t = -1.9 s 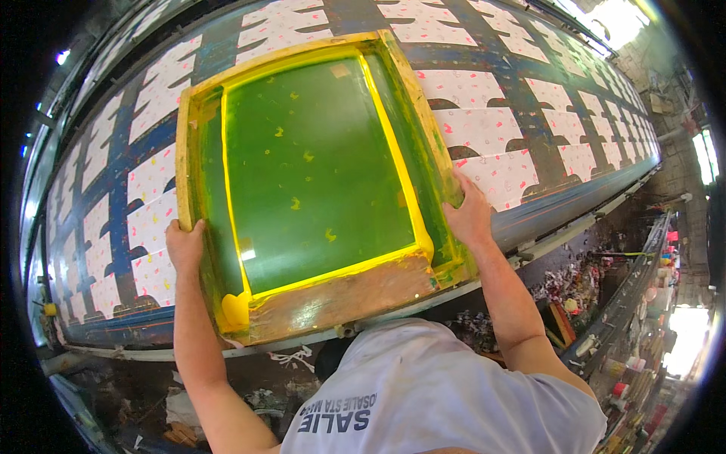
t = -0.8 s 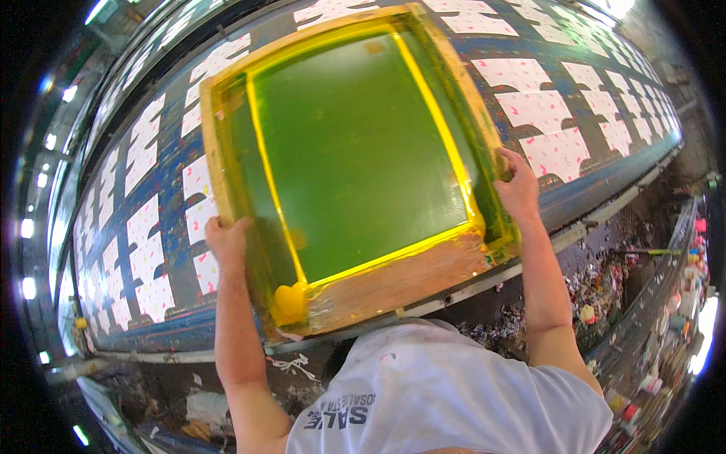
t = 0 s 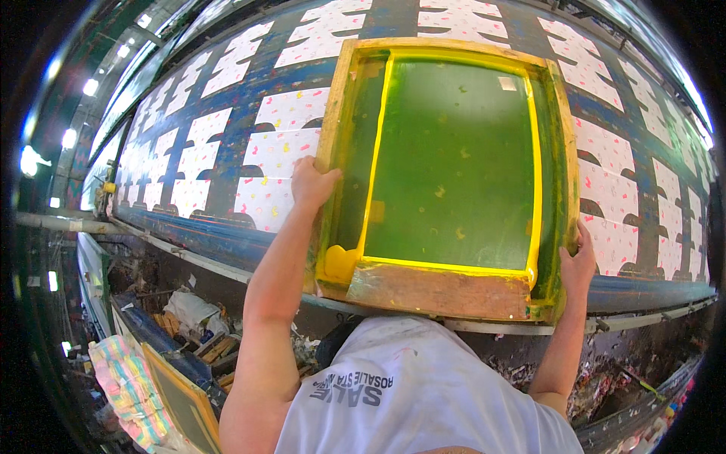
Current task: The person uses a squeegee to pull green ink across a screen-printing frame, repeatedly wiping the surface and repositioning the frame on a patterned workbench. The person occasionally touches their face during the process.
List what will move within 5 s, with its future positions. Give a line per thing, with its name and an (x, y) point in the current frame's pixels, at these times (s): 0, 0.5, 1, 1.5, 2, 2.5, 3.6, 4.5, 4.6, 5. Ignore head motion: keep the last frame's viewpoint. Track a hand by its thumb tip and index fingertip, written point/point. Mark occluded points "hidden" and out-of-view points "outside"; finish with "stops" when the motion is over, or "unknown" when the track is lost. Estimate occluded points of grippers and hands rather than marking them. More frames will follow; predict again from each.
wooden screen-printing frame with green mesh: (445, 176) (453, 182) (451, 189) (446, 185) (443, 175) (443, 174) (457, 185) (461, 181) (466, 179) (497, 183)
wooden squeegee: (440, 292) (440, 291) (446, 285) (454, 240) (461, 85) (459, 67) (445, 295) (440, 293) (442, 295) (470, 294)
left hand: (336, 172)/(316, 168) (327, 190)/(314, 173) (336, 185)/(321, 169) (334, 188)/(318, 174) (326, 193)/(316, 185) (324, 196)/(314, 188) (336, 181)/(309, 180) (325, 187)/(306, 183) (322, 189)/(306, 188) (327, 181)/(315, 178)
right hand: (563, 247)/(578, 222) (468, 312)/(454, 294) (463, 291)/(447, 274) (464, 245)/(447, 228) (468, 86)/(451, 74) (463, 70)/(454, 55) (425, 310)/(439, 284) (557, 241)/(575, 212) (562, 244)/(577, 214) (588, 238)/(601, 209)

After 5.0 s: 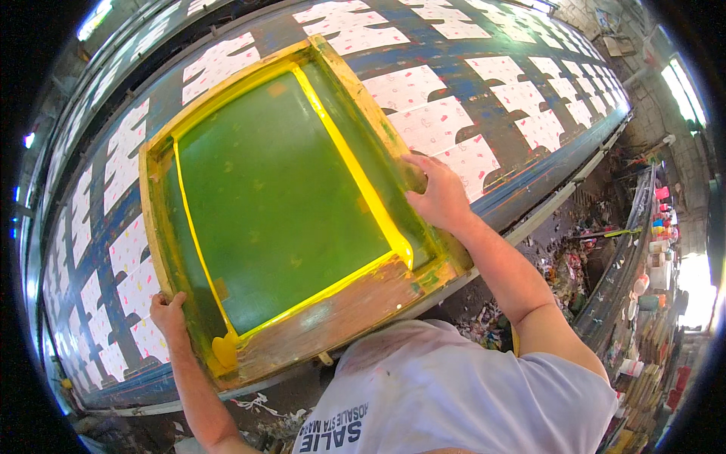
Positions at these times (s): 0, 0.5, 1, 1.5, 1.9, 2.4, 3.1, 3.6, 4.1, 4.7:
wooden screen-printing frame with green mesh: (289, 210) (390, 158) (427, 144) (408, 158) (420, 155) (424, 157) (416, 146) (410, 145) (411, 154) (420, 156)
wooden squeegee: (331, 320) (439, 259) (477, 237) (488, 230) (480, 223) (480, 225) (403, 98) (365, 54) (408, 105) (481, 224)
left hand: (180, 295)/(171, 298) (267, 247)/(252, 251) (318, 226)/(303, 227) (316, 226)/(298, 230) (325, 209)/(301, 198) (333, 206)/(315, 195) (328, 203)/(307, 202) (322, 215)/(299, 217) (315, 208)/(306, 223) (327, 207)/(303, 211)
right hand: (414, 191)/(408, 155) (494, 157)/(491, 131) (517, 150)/(515, 125) (517, 212)/(510, 193) (494, 226)/(478, 218) (500, 225)/(481, 220) (414, 99)/(395, 96) (375, 53)/(359, 49) (418, 103)/(403, 103) (482, 236)/(475, 223)

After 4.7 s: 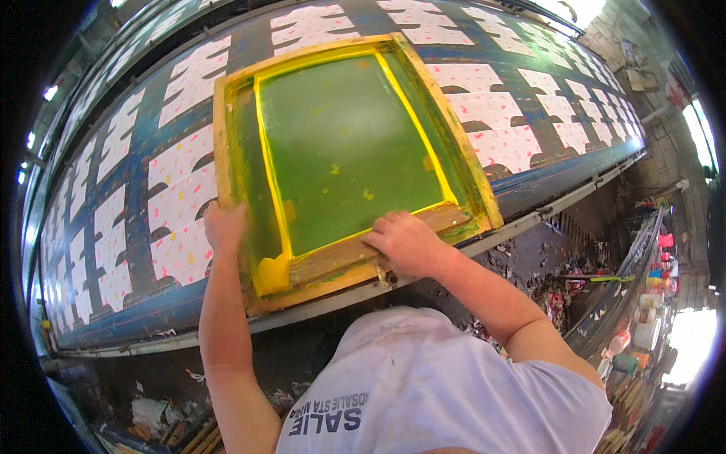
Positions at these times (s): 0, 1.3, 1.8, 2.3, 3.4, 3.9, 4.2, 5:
wooden screen-printing frame with green mesh: (346, 165) (467, 118) (484, 120) (479, 124) (483, 121) (479, 120) (474, 115) (486, 122)
wooden squeegee: (380, 244) (501, 205) (520, 202) (525, 197) (513, 152) (453, 60) (443, 48) (510, 139)
left hand: (242, 205)/(224, 206) (373, 159)/(352, 154) (412, 156)/(395, 153) (410, 156)/(393, 155) (419, 142)/(399, 135) (418, 151)/(401, 139) (420, 152)/(402, 139) (420, 138)/(398, 143)
right hand: (378, 257)/(373, 242) (551, 159)/(551, 141) (559, 158)/(559, 141) (556, 189)/(550, 175) (523, 153)/(510, 145) (467, 63)/(451, 56) (455, 48)/(439, 41) (520, 139)/(505, 134)

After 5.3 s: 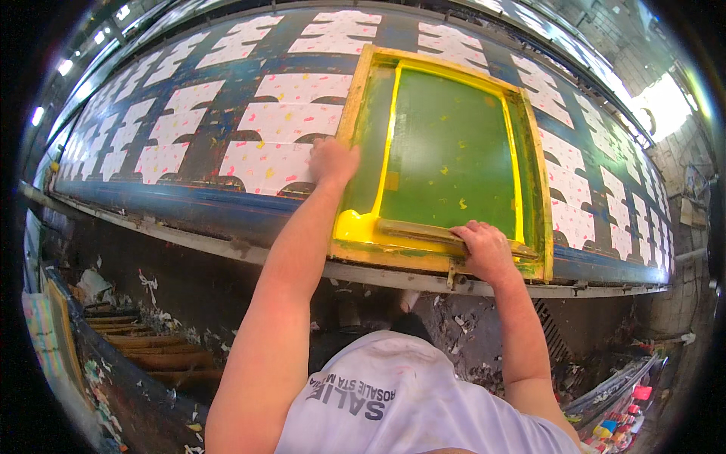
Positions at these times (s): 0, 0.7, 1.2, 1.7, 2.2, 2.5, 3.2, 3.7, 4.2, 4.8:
wooden screen-printing frame with green mesh: (448, 161) (458, 165) (452, 163) (464, 166) (457, 159) (437, 157) (453, 165) (437, 166) (437, 165) (441, 160)
wooden squeegee: (456, 238) (430, 254) (435, 268) (434, 266) (433, 264) (430, 268) (441, 267) (456, 248) (466, 251) (461, 135)
left hand: (357, 149)/(331, 146) (343, 150)/(319, 148) (344, 159)/(321, 153) (318, 156)/(309, 148) (331, 152)/(317, 144) (336, 160)/(319, 149) (348, 166)/(328, 156) (358, 158)/(340, 151) (362, 158)/(346, 150) (348, 153)/(338, 155)
right hand: (465, 249)/(457, 232) (535, 232)/(544, 214) (535, 226)/(547, 203) (541, 214)/(548, 194) (545, 218)/(553, 198) (539, 226)/(546, 205) (535, 232)/(545, 209) (480, 256)/(463, 237) (480, 260)/(461, 241) (472, 136)/(458, 121)

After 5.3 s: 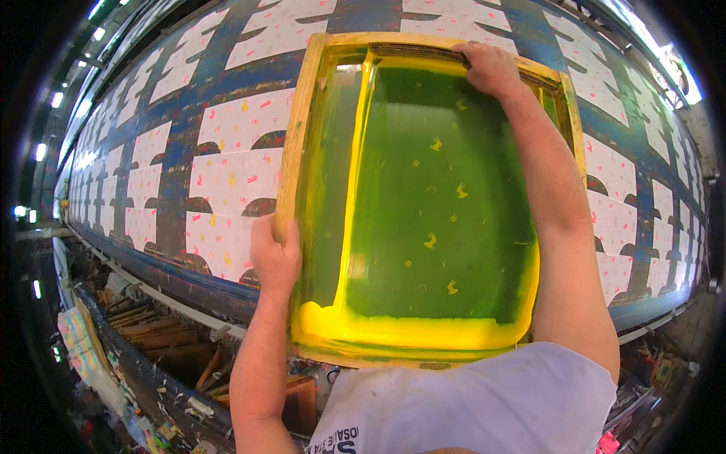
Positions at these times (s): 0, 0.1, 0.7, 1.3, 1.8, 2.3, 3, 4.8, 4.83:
wooden screen-printing frame with green mesh: (431, 199) (428, 198) (440, 216) (448, 217) (435, 194) (468, 225) (479, 219) (589, 234) (591, 234)
wooden squeegee: (465, 57) (463, 58) (466, 191) (437, 339) outside (481, 391) (497, 383) (593, 335) (594, 334)
left hand: (291, 222)/(280, 217) (291, 222)/(279, 217) (299, 204)/(283, 205) (302, 191)/(285, 188) (280, 179)/(266, 180) (291, 200)/(272, 196) (280, 206)/(270, 199) (520, 240)/(502, 233) (521, 239)/(503, 232)
right hand: (476, 64)/(456, 48) (474, 66)/(455, 50) (476, 218)/(460, 199) (428, 382)/(417, 370) outside (568, 295)/(591, 273) (575, 286)/(593, 260) (608, 341)/(607, 333) (608, 340)/(605, 333)

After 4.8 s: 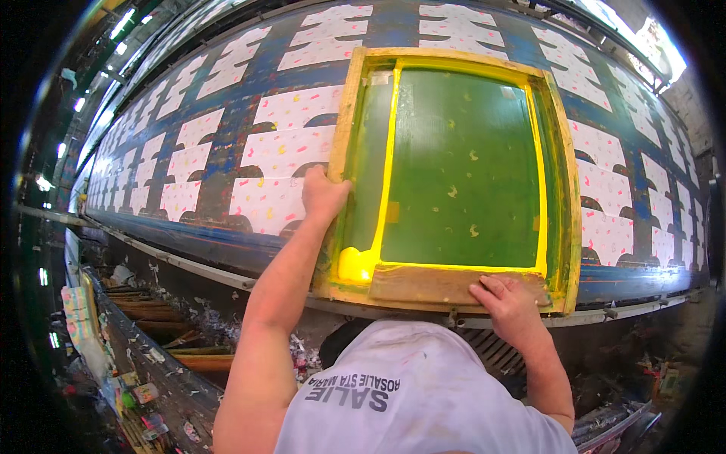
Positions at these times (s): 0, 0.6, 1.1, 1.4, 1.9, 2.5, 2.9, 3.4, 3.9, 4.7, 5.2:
wooden screen-printing frame with green mesh: (456, 179) (454, 186) (453, 178) (452, 175) (452, 167) (454, 183) (458, 186) (458, 177) (475, 179) (516, 181) (589, 195)
wooden squeegee: (459, 288) (461, 286) (471, 170) (471, 93) (461, 59) (473, 177) (464, 272) (482, 303) (496, 286) (560, 280) (620, 286)
left hand: (346, 182)/(329, 177) (350, 168)/(338, 150) (341, 175)/(330, 154) (339, 180)/(324, 161) (337, 178)/(324, 162) (347, 165)/(327, 164) (351, 163)/(329, 162) (340, 165)/(318, 164) (332, 170)/(315, 169) (357, 165)/(348, 158) (479, 183)/(468, 177)
right hand: (492, 303)/(477, 288) (477, 296)/(461, 278) (483, 182)/(466, 167) (478, 102)/(462, 91) (475, 68)/(461, 57) (483, 181)/(473, 171) (471, 273)/(462, 260) (473, 302)/(482, 280) (554, 242)/(572, 215) (598, 235)/(605, 212) (638, 250)/(644, 231)

